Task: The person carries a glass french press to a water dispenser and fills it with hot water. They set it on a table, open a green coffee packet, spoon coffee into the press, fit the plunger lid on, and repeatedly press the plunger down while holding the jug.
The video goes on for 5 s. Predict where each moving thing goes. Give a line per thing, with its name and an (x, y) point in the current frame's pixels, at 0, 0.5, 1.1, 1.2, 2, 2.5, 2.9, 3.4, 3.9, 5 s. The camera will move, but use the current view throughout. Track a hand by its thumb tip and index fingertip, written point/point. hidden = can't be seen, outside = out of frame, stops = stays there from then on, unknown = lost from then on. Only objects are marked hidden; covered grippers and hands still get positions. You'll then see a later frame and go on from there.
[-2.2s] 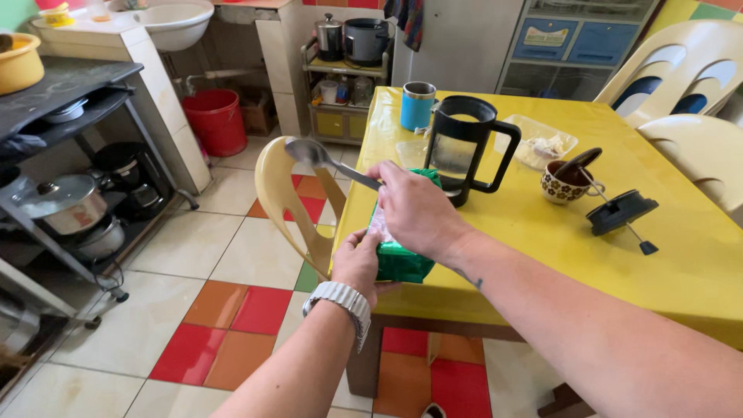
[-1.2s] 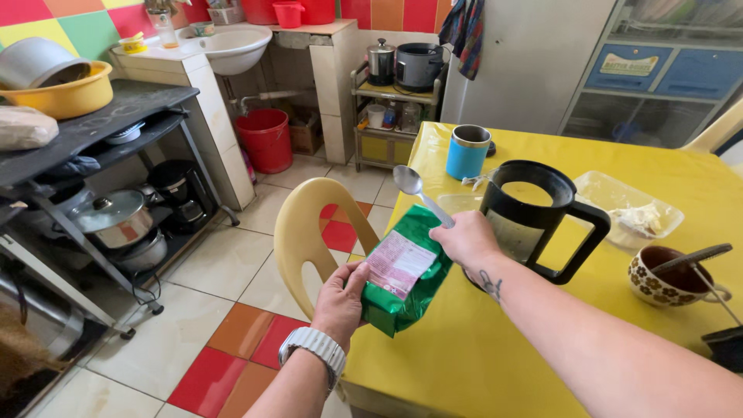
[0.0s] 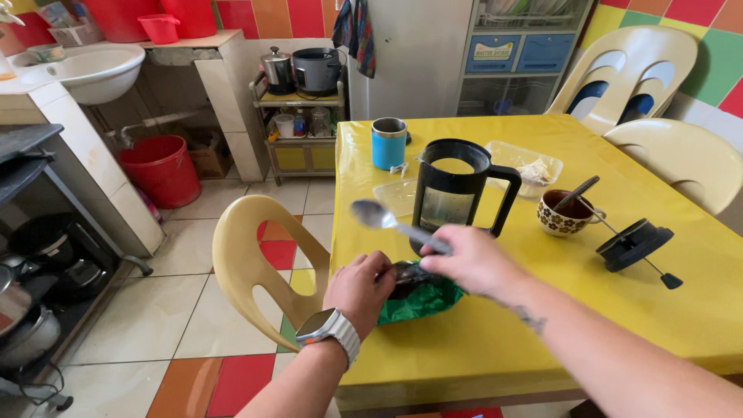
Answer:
green coffee packet: (416, 294) (412, 287) (405, 288) (404, 287) (411, 278) (417, 274) (417, 270) (420, 273) (420, 276) (410, 281)
metal spoon: (401, 228) (427, 277) (416, 275) (412, 277) (434, 277) (445, 271) (456, 211) (483, 161) (476, 157) (426, 266)
left hand: (394, 272)/(387, 274) (387, 263)/(383, 263) (387, 261)/(386, 259) (386, 261)/(384, 258) (380, 258)/(379, 256) (380, 253)/(374, 252) (378, 250)/(371, 251) (382, 253)/(376, 256) (381, 254)/(376, 256) (375, 259)/(372, 256)
right hand: (423, 261)/(429, 258) (459, 278)/(459, 286) (434, 283)/(426, 281) (430, 286)/(421, 285) (454, 270)/(445, 277) (474, 263)/(463, 271) (511, 200)/(500, 212) (525, 152)/(524, 159) (509, 165)/(506, 162) (470, 257)/(464, 263)

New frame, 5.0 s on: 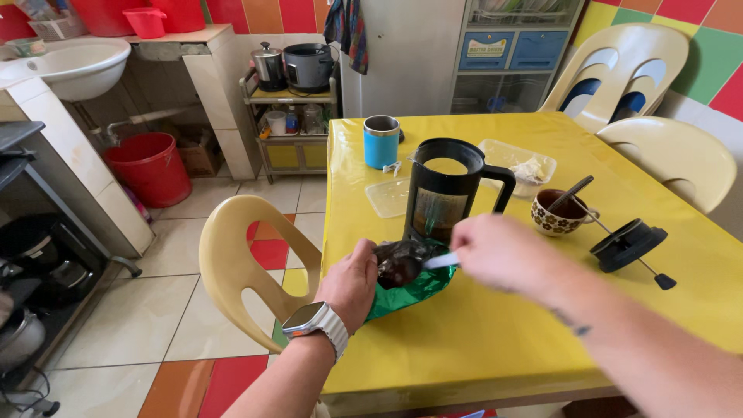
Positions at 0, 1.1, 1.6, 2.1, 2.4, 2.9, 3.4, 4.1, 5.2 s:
metal spoon: (425, 265) (408, 283) (437, 273) (446, 261) (468, 176) (464, 160) (468, 157) (417, 267) (437, 270)
right hand: (469, 256)/(462, 262) (426, 284)/(421, 285) (461, 268)/(457, 272) (494, 259)/(487, 264) (534, 175)/(522, 183) (497, 167)/(498, 167) (500, 166)/(500, 164) (441, 263)/(435, 268) (466, 264)/(459, 270)

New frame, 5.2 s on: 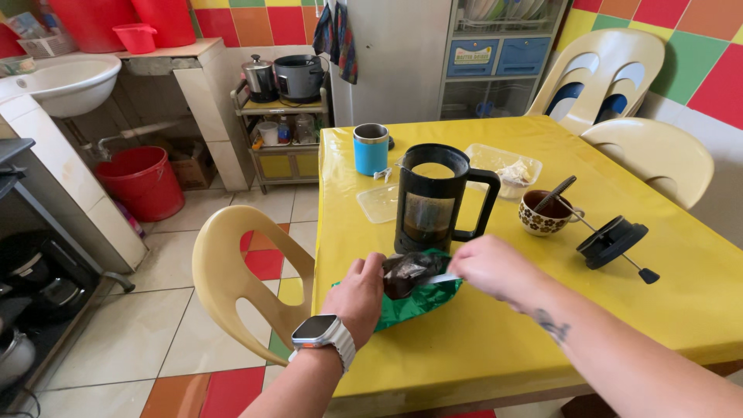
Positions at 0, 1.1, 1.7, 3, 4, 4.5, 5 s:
green coffee packet: (414, 288) (425, 284) (431, 286) (462, 325) (545, 293) (598, 313) (564, 262)
metal spoon: (434, 279) (467, 232) (472, 169) hidden (489, 218) stops
left hand: (380, 274)/(380, 265) (385, 267)/(384, 261) (401, 272)/(395, 272) (431, 296)/(402, 289) (527, 359)/(496, 286) (584, 363)/(554, 320) (572, 310)/(515, 274)
right hand: (462, 272)/(455, 278) (531, 227)/(522, 235) (509, 173)/(505, 170) (463, 218)/(465, 223) (602, 231)/(595, 230) (646, 241)/(643, 241) (624, 250)/(670, 198)

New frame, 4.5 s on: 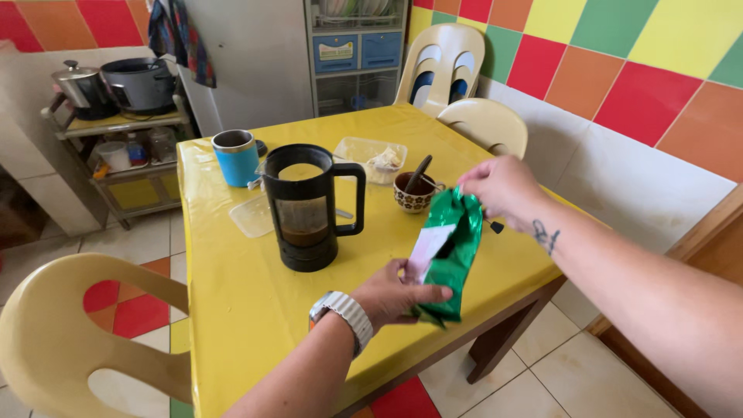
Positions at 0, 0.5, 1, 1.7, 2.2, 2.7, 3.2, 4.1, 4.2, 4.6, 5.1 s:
green coffee packet: (447, 252) (416, 219) (370, 197) (397, 184) stops
black plunger lid: (488, 217) (488, 217) (493, 132) (399, 81) (397, 82) (346, 105) (338, 112) (338, 128) stops
left hand: (445, 294)/(420, 270) (430, 257)/(384, 243) (394, 227)/(337, 238) (273, 192)/(242, 188) (284, 151)/(271, 146) (278, 140)/(278, 127) (290, 116)/(300, 129) (333, 171)/(290, 141) (336, 172)/(290, 139) (343, 176)/(292, 151) (338, 180)/(288, 155)
right hand: (463, 186)/(461, 187) (454, 198)/(472, 152) (438, 176)/(440, 149) (371, 128)/(336, 63) (387, 119)/(326, 108) (362, 136)/(300, 151) (348, 135)/(322, 124) (343, 128)/(333, 131) (335, 146)/(324, 141) (331, 145)/(318, 145) (329, 145)/(317, 146)

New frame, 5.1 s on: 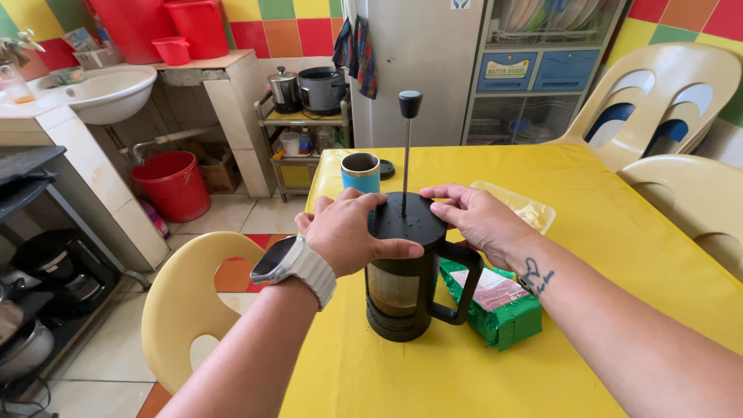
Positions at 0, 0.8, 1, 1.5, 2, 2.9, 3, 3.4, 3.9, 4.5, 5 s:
black plunger lid: (407, 218) (398, 214) (396, 214) (394, 215) (390, 212) (391, 211) (393, 212) (404, 231) (405, 261) (397, 258) (399, 236)
glass french press jug: (402, 282) (402, 282) (402, 282) (389, 279) (385, 278) (397, 301) (397, 301) (397, 301) (397, 301) (397, 301) (397, 309)
left hand: (419, 261)/(380, 205) (379, 224)/(355, 198) (383, 224)/(358, 193) (396, 256)/(359, 191) (415, 245)/(348, 187) (373, 95)/(377, 81) (375, 116)/(381, 105) (379, 187)/(400, 173) (373, 243)/(405, 224) (360, 229)/(356, 226) (372, 245)/(358, 260)
right hand: (434, 205)/(421, 200) (399, 226)/(416, 194) (393, 243)/(419, 195) (410, 275)/(418, 204) (396, 273)/(415, 215) (387, 113)/(382, 89) (385, 133)/(379, 114) (405, 189)/(407, 175) (409, 233)/(409, 221) (397, 261)/(412, 238) (403, 230)/(405, 218)

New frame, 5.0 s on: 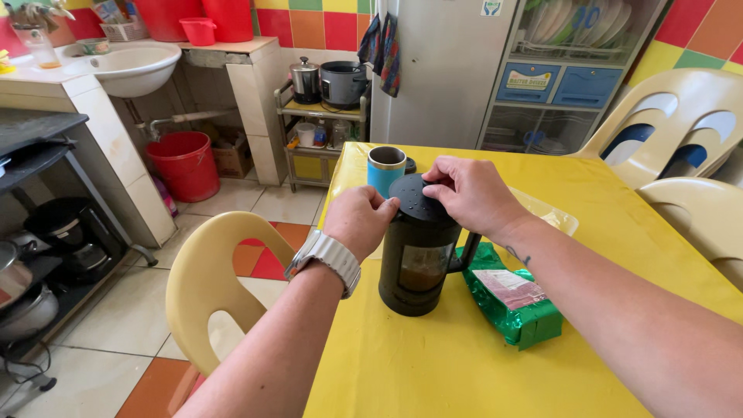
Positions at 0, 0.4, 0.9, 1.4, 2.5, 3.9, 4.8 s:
black plunger lid: (421, 197) (423, 196) (436, 200) (439, 199) (432, 199) (442, 198) (440, 201)
left hand: (396, 204)/(381, 217) (442, 219)/(405, 176) (443, 227)/(402, 181) (447, 226)/(402, 181) (448, 223)/(403, 178) (455, 221)/(406, 175) (454, 227)/(407, 182)
right hand: (426, 190)/(429, 180) (429, 188)/(432, 178) (444, 162)/(438, 155) (449, 89)/(458, 78) (434, 195)/(442, 189) (449, 140)/(462, 140) (441, 165)/(450, 164)

